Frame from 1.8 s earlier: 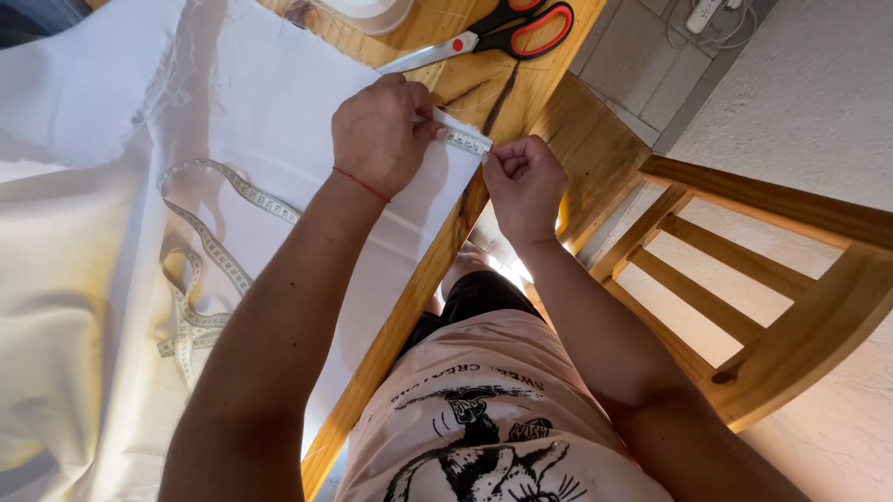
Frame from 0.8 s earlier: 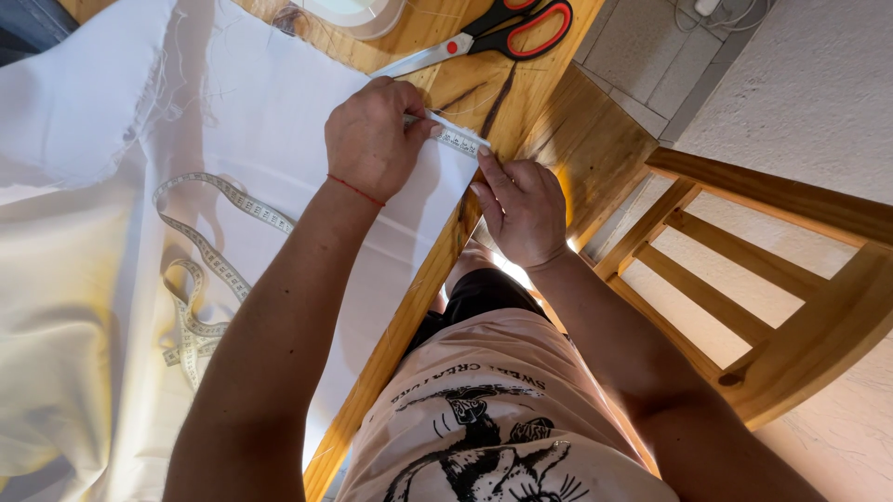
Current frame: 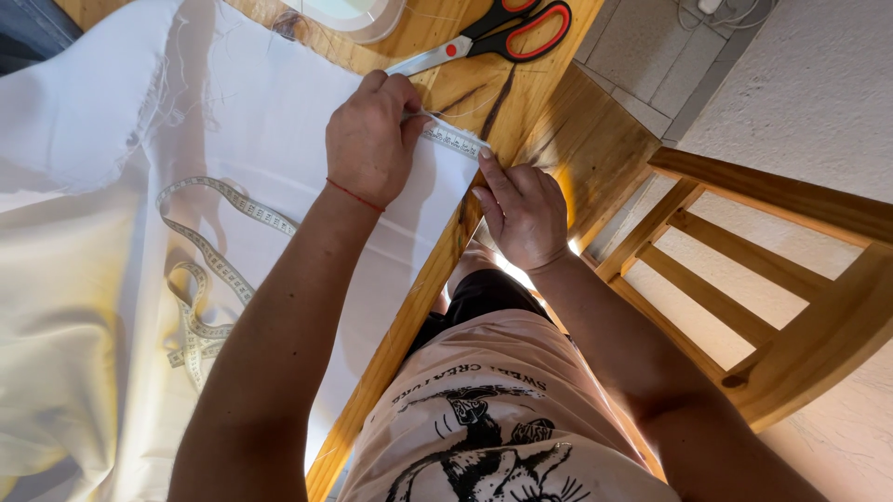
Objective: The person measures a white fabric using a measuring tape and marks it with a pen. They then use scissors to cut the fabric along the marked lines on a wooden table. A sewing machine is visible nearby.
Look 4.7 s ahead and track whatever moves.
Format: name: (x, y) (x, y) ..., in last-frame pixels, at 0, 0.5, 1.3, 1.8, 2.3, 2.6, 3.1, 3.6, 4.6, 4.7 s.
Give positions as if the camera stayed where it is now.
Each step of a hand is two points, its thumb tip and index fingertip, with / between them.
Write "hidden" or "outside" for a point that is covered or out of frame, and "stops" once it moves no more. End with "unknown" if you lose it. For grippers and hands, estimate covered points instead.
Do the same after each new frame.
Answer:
left hand: (422, 119)/(409, 110) (435, 111)/(412, 100) (458, 207)/(460, 147) (470, 228)/(470, 153) (470, 229)/(471, 152) (464, 230)/(457, 149) (467, 229)/(456, 147) (469, 223)/(452, 151) (475, 228)/(465, 152) (475, 228)/(465, 152)

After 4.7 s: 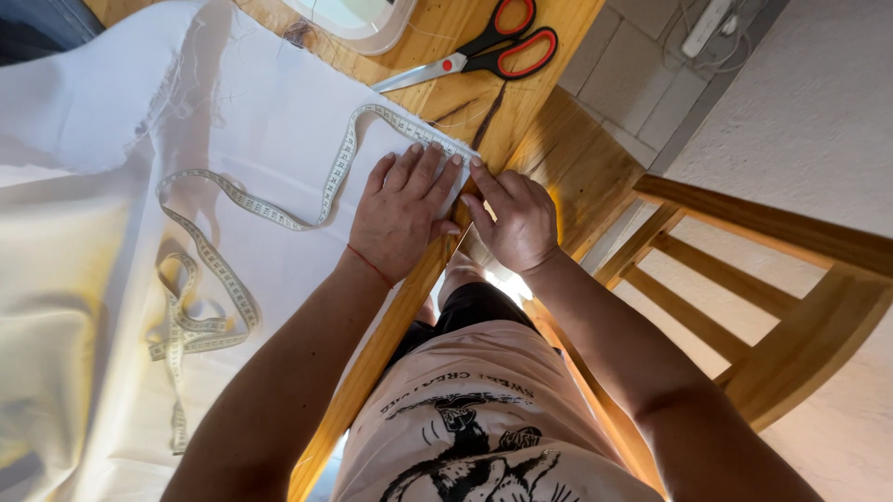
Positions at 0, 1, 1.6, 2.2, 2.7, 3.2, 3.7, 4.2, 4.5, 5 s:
white measuring tape: (208, 251) (253, 210) (265, 216) stops
red and black scissors: (466, 61) (522, 30) (546, 54) (533, 58) (530, 55) stops
right hand: (468, 194)/(472, 163) (594, 14)/outside (603, 17)/(561, 26) (588, 39)/(552, 40) (585, 40)/(549, 36) (584, 36)/(550, 37) (585, 34)/(548, 36) (585, 30)/(549, 32) (585, 25)/(551, 29) (578, 17)/(548, 26)

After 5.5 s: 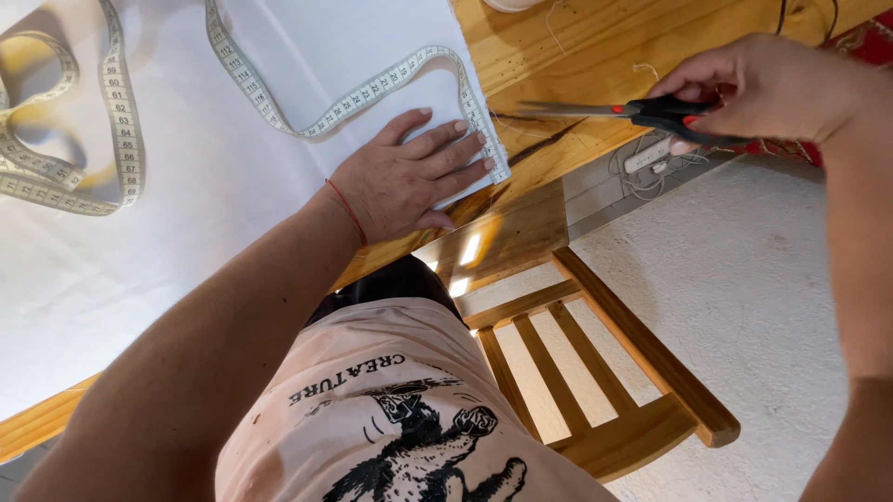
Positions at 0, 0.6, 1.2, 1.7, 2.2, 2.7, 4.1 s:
red and black scissors: (636, 112) (597, 151) (560, 169) (548, 191) (584, 128) (570, 113) (568, 114)
left hand: (457, 231)/(489, 161) (463, 244)/(486, 172) (440, 254)/(479, 186) (436, 255)/(478, 178) (448, 248)/(494, 175) (452, 249)/(501, 180) (446, 235)/(500, 181)
right hand: (690, 133)/(647, 105) (571, 182)/(607, 149) (544, 206)/(575, 166) (534, 228)/(564, 189) (593, 171)/(626, 129) (597, 156)/(608, 106) (590, 156)/(607, 106)

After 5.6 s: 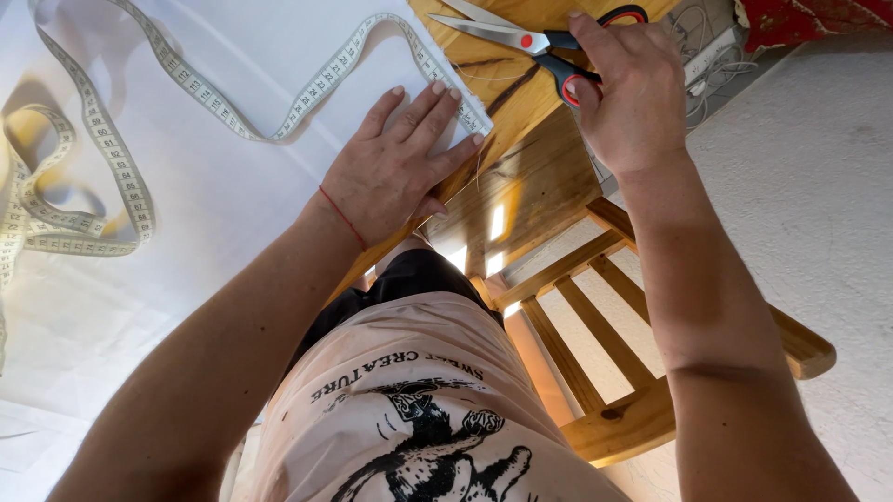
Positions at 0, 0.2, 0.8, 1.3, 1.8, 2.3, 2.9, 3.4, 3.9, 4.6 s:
white measuring tape: (202, 92) (205, 93) (209, 96) (206, 94) (206, 95) (210, 96) (210, 101) (182, 81) (70, 135) (68, 134)
red and black scissors: (540, 43) (540, 43) (540, 53) (492, 69) (486, 72) (485, 72) (561, 100) (572, 55) outside outside
left hand: (441, 211)/(478, 139) (436, 218)/(470, 142) (439, 222)/(468, 132) (437, 220)/(466, 134) (434, 223)/(467, 141) (433, 221)/(465, 141) (429, 212)/(464, 141) (438, 233)/(464, 143) (441, 236)/(466, 144) (444, 240)/(458, 138)
right hand: (580, 83)/(576, 19) (582, 83)/(577, 18) (577, 90)/(578, 33) (509, 125)/(526, 61) (504, 125)/(525, 59) (504, 123)/(522, 59) (613, 129)/(588, 93) (622, 83)/(630, 23) (582, 12)/outside (589, 21)/outside

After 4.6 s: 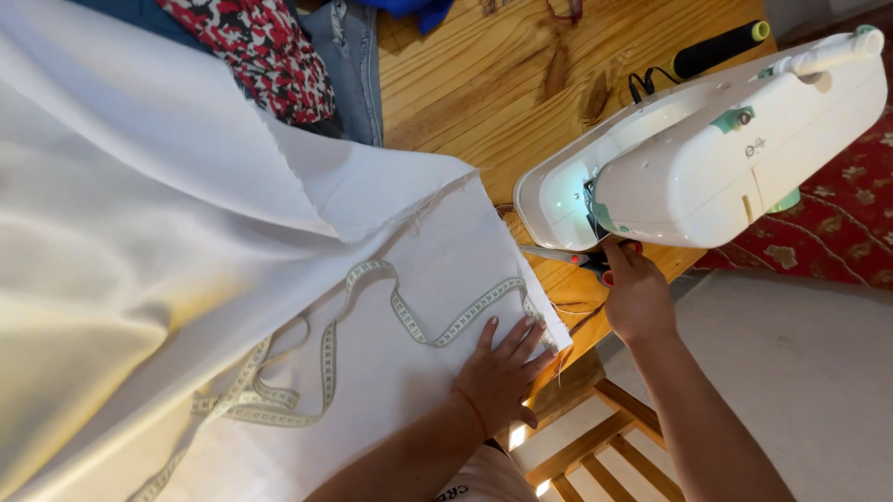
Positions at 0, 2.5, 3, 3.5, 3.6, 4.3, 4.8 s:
white measuring tape: (331, 342) (267, 406) stops
red and black scissors: (585, 259) (616, 275) stops
white plastic bucket of sewing supplies: hidden outside outside outside (506, 39) (502, 80) (502, 80)
right hand: (631, 286)/(607, 243) (397, 57)/(390, 57) (399, 41)/(393, 25) (478, 112)/(476, 103) (498, 167)/(489, 148) (431, 85)/(426, 99) (440, 63)/(426, 83)

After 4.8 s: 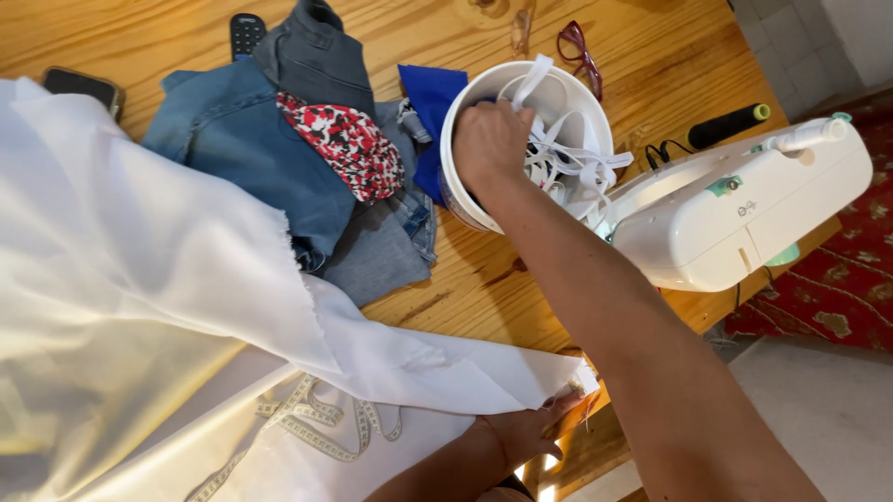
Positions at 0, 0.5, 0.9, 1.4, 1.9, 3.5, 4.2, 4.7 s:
white plastic bucket of sewing supplies: (533, 142) (533, 142) (523, 143) (421, 74) hidden hidden hidden hidden
silver and blue pen: hidden (636, 60) (524, 238) (443, 67) (707, 350) (624, 394) stops
left hand: (559, 454)/(578, 393) (559, 455)/(580, 392) (562, 456)/(579, 394) (564, 453)/(578, 394) (552, 439)/(575, 381) (593, 463)/(606, 390) stops
right hand: (479, 130)/(467, 146) (608, 83)/(604, 72) (546, 250)/(525, 220) (459, 71)/(465, 68) (668, 328)/(643, 326) (595, 379)/(594, 374) stops

